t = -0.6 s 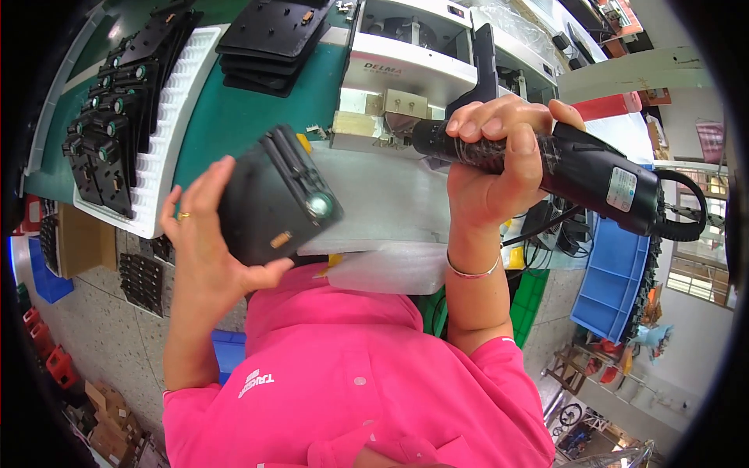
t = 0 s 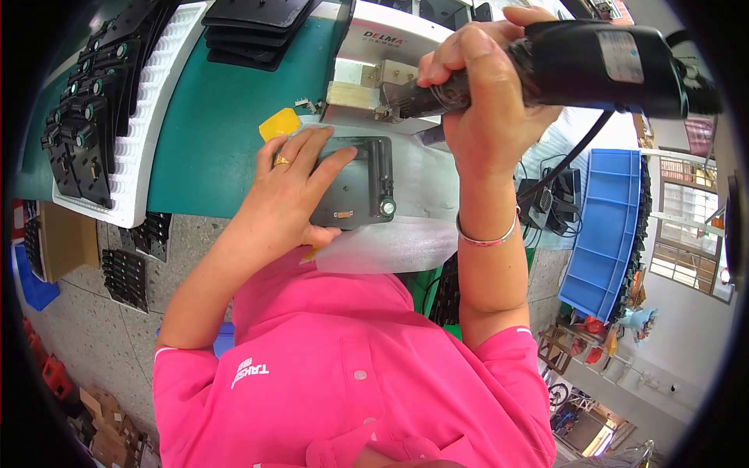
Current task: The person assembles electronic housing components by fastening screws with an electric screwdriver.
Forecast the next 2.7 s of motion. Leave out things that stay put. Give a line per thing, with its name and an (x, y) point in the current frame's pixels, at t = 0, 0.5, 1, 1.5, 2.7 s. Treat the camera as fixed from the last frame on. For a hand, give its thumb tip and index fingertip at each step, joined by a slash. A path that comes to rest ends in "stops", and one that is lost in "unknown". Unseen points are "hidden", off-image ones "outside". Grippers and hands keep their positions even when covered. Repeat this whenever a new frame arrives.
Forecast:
black electric screwdriver: (550, 70) (530, 209) (518, 202) (510, 210) (553, 124)
left hand: (325, 232)/(346, 152) (333, 233)/(355, 191) (366, 224)/(379, 210) (367, 222)/(381, 210) (372, 216)/(382, 212)
right hand: (463, 33)/(508, 10) (511, 193)/(551, 147) (491, 184)/(529, 144) (448, 182)/(499, 161) (514, 77)/(562, 52)

